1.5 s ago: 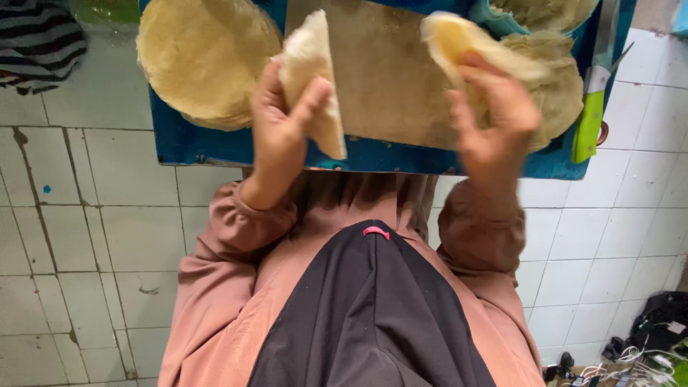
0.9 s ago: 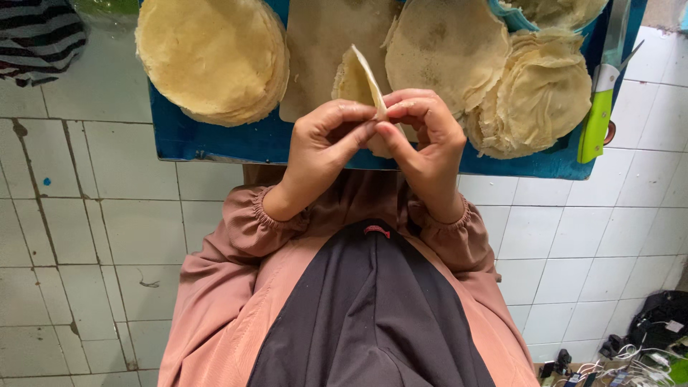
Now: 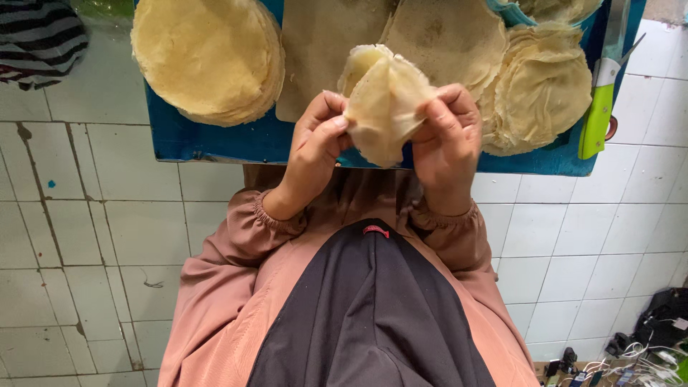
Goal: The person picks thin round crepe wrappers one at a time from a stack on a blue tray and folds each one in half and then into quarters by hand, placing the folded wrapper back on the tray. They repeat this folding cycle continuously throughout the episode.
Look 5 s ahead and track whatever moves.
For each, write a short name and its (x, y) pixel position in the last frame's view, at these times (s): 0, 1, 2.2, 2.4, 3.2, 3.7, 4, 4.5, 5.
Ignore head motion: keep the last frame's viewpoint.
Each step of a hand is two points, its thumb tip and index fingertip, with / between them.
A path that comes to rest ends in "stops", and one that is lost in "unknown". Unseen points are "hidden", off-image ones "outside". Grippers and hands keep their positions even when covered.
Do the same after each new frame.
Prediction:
thin round crepe wrapper: (385, 105) (347, 119) (290, 171) (237, 114) (205, 83) stops
thin round crepe wrapper: hidden (427, 91) hidden hidden (351, 70) (333, 40) (331, 100) (348, 102) (236, 16)
left hand: (340, 116)/(351, 108) (317, 98)/(320, 91) (227, 88)/(276, 92) (212, 73)/(209, 63) (158, 9)/(146, 20) (321, 97)/(287, 63) (318, 82)/(323, 71) (358, 136)/(341, 82) (204, 21)/(189, 13)
right hand: (439, 106)/(435, 102) (460, 85)/(446, 69) (330, 68)/(326, 69) (265, 34)/(278, 33) (299, 19)/(302, 12) (338, 77)/(347, 70) (354, 75)/(357, 55) (372, 79)/(369, 91) (304, 10)/outside

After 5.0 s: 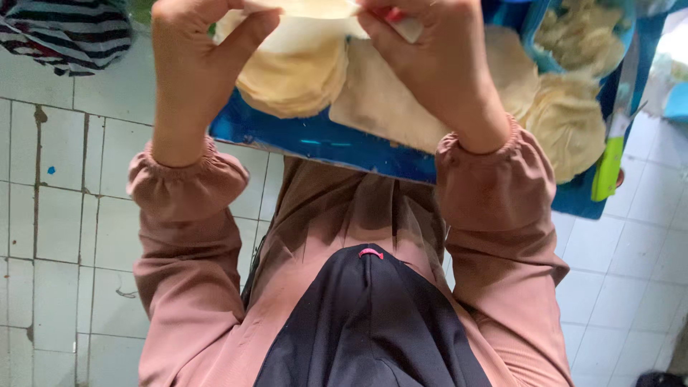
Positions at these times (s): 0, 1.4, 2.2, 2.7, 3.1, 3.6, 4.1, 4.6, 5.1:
thin round crepe wrapper: (306, 19) (275, 28) (275, 28) (275, 28) (275, 28) (275, 28) (275, 28) (275, 28) hidden
thin round crepe wrapper: (511, 70) (482, 70) (460, 104) (462, 104) (447, 115) (442, 117) (441, 113) (376, 83) (276, 18)
left hand: (275, 19)/(264, 10) (318, 99)/(322, 83) (417, 129)/(417, 127) (429, 140)/(424, 130) (393, 125)/(396, 122) (425, 149)/(413, 140) (427, 131)/(422, 108) (328, 59)/(336, 65) (311, 72)/(292, 47)
right hand: (369, 24)/(366, 8) (433, 122)/(445, 116) (441, 145)/(454, 126) (437, 147)/(438, 139) (486, 131)/(479, 124) (445, 138)/(437, 123) (457, 134)/(461, 128) (551, 143)/(537, 119) (561, 139)/(543, 111)

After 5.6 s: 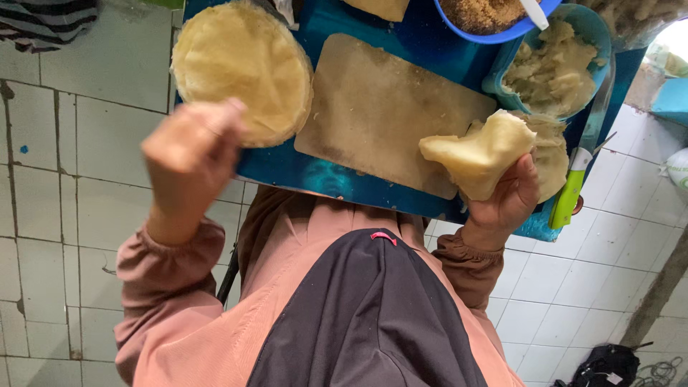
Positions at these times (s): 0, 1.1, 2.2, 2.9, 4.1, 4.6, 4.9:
thin round crepe wrapper: (482, 151) (445, 162) (407, 109) (376, 107) (366, 118) (365, 127) (373, 139)
left hand: (245, 118)/(237, 104) (311, 119)/(308, 91) (390, 172)/(385, 154) (373, 163)/(378, 159) (372, 161)/(370, 146) (353, 154)/(363, 153) (346, 143)/(347, 141)
right hand: (531, 160)/(520, 129) (483, 169)/(483, 157) (429, 137)/(428, 132) (386, 168)/(393, 154) (386, 167)/(392, 161) (377, 172)/(383, 163) (389, 187)/(391, 179)

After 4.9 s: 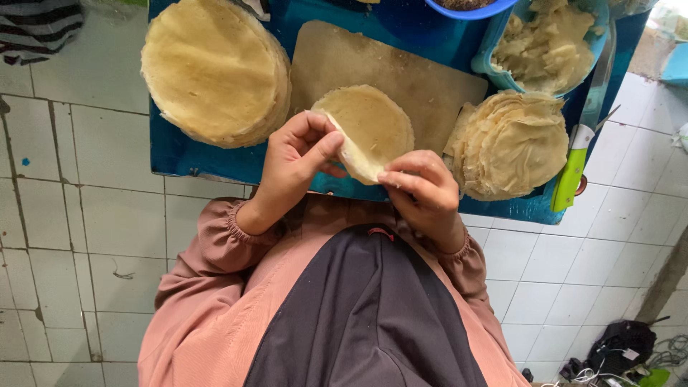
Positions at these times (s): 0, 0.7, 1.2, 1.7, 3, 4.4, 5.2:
thin round crepe wrapper: (363, 131) (380, 133) (392, 135) (383, 129) (369, 111) (289, 147) (228, 73)
thin round crepe wrapper: hidden hidden hidden hidden (419, 111) (364, 87) (364, 87)
left hand: (336, 137)/(338, 135) (356, 152)/(356, 149) (358, 151)/(357, 150) (365, 143)/(372, 132) (320, 105)/(329, 94) (280, 142)/(292, 115) (191, 60)/(164, 36)
right hand: (383, 180)/(384, 171) (411, 137)/(408, 133) (426, 133)/(422, 131) (386, 150)/(389, 145) (464, 122)/(456, 110) (326, 156)/(312, 123) (275, 25)/(283, 2)

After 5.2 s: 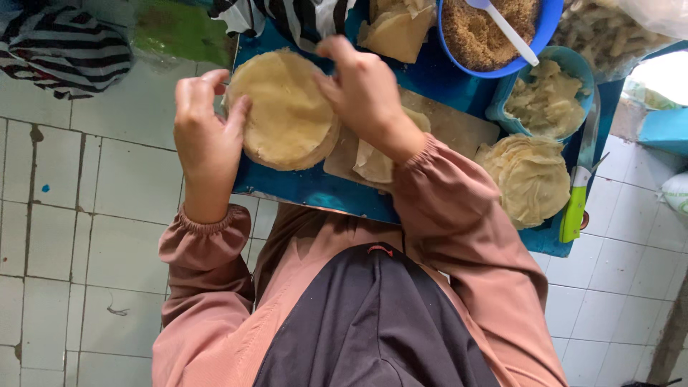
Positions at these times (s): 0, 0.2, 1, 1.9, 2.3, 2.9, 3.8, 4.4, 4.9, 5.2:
thin round crepe wrapper: (378, 156) (380, 134) (350, 176) (281, 102) (270, 100) stops
bunch of crepe wrappers: (525, 180) (525, 180) (525, 180) (525, 180) (525, 180) (508, 173) (456, 145) (432, 142) stops
left hand: (241, 98)/(224, 77) (220, 105)/(211, 95) (334, 168)/(345, 152) (237, 90)/(231, 83) (219, 103)/(203, 73) (445, 185)/(454, 175) (396, 149)/(433, 154) (388, 160)/(388, 155) (392, 180)/(389, 170) (393, 178)/(387, 160)
right hand: (316, 73)/(326, 56) (357, 149)/(381, 136) (378, 152)/(367, 121) (290, 70)/(276, 38) (329, 102)/(335, 76) (499, 191)/(507, 193) (425, 195)/(440, 186) (405, 176)/(408, 172) stops

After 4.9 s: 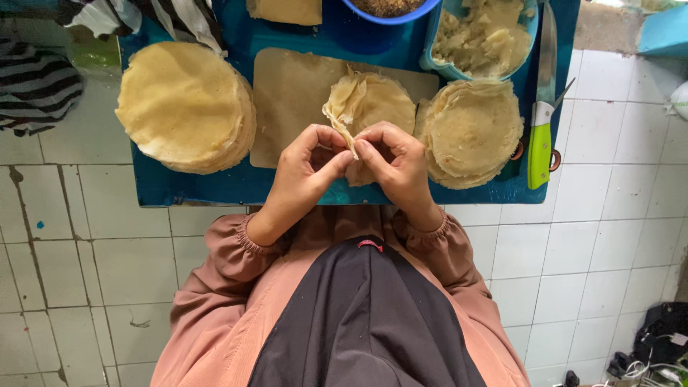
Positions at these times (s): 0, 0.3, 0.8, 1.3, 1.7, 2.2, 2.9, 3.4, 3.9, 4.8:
bunch of crepe wrappers: (371, 113) (369, 112) (369, 113) (371, 108) (429, 116) (488, 96) (416, 116) stops
thin round crepe wrapper: hidden hidden hidden hidden (348, 118) (337, 121) (339, 131) (342, 128) (344, 131) (348, 145)
left hand: (347, 156)/(342, 147) (346, 154)/(335, 137) (341, 136)/(340, 123) (340, 141)/(345, 122) (315, 134)/(327, 118) (314, 136)/(310, 125) (322, 142)/(337, 135) (333, 154)/(336, 141) (343, 168)/(341, 139) (327, 153)/(335, 127)
right hand: (362, 142)/(359, 143) (357, 146)/(356, 144) (374, 125)/(369, 129) (354, 137)/(362, 122) (467, 136)/(465, 112) (447, 139)/(454, 133) (339, 178)/(346, 161) (340, 170)/(351, 160) (350, 175)/(354, 162) (382, 155)/(381, 144)

